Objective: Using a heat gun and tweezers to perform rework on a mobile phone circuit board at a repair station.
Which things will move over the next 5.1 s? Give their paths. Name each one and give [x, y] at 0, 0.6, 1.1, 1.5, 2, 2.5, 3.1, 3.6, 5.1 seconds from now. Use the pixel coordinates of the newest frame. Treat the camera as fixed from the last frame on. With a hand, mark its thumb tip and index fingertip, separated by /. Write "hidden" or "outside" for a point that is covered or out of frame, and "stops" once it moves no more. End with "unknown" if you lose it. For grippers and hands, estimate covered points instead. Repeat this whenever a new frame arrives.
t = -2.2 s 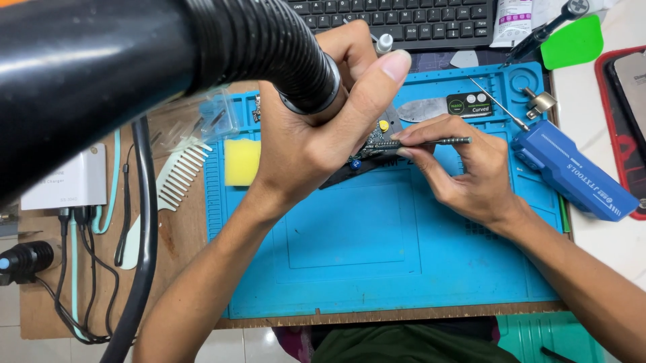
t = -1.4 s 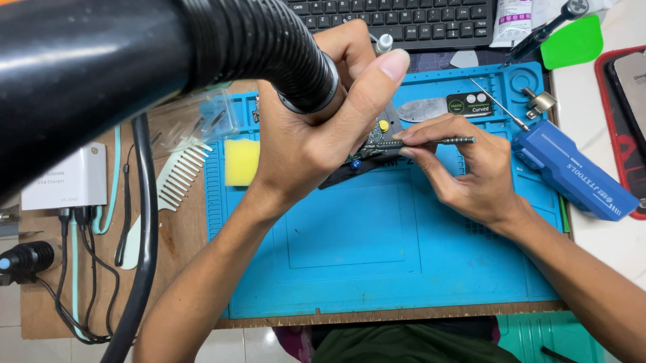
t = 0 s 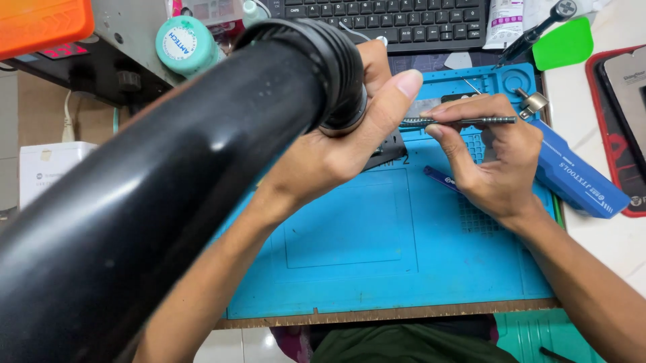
heat gun with black ribbed hose: [343, 113] [343, 106] [346, 114] [343, 116] [338, 110] [338, 109] [332, 103] [331, 105] [321, 99]
slim metal tweezers: [454, 122] [464, 116] [467, 112] [474, 111] [438, 128] [423, 136] [424, 136] [423, 135] [418, 133]
left hand: [414, 79]/[357, 117] [419, 80]/[362, 120] [424, 79]/[363, 120] [424, 80]/[364, 125] [418, 74]/[356, 123] [416, 73]/[361, 120] [409, 71]/[356, 117] [411, 73]/[353, 118] [403, 66]/[348, 115]
right hand: [428, 124]/[444, 115] [439, 117]/[453, 110] [448, 114]/[459, 106] [452, 110]/[464, 105] [424, 131]/[431, 126] [408, 142]/[412, 133] [410, 140]/[415, 134] [408, 139]/[413, 133] [405, 138]/[410, 131]

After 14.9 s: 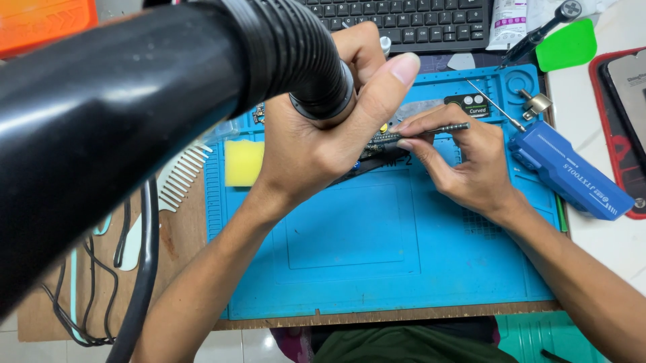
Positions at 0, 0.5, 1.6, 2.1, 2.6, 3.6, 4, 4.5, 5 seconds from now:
heat gun with black ribbed hose: [324, 99] [324, 99] [338, 106] [336, 103] [333, 100] stops
left hand: [410, 62]/[351, 110] [410, 62]/[351, 110] [421, 71]/[359, 118] stops

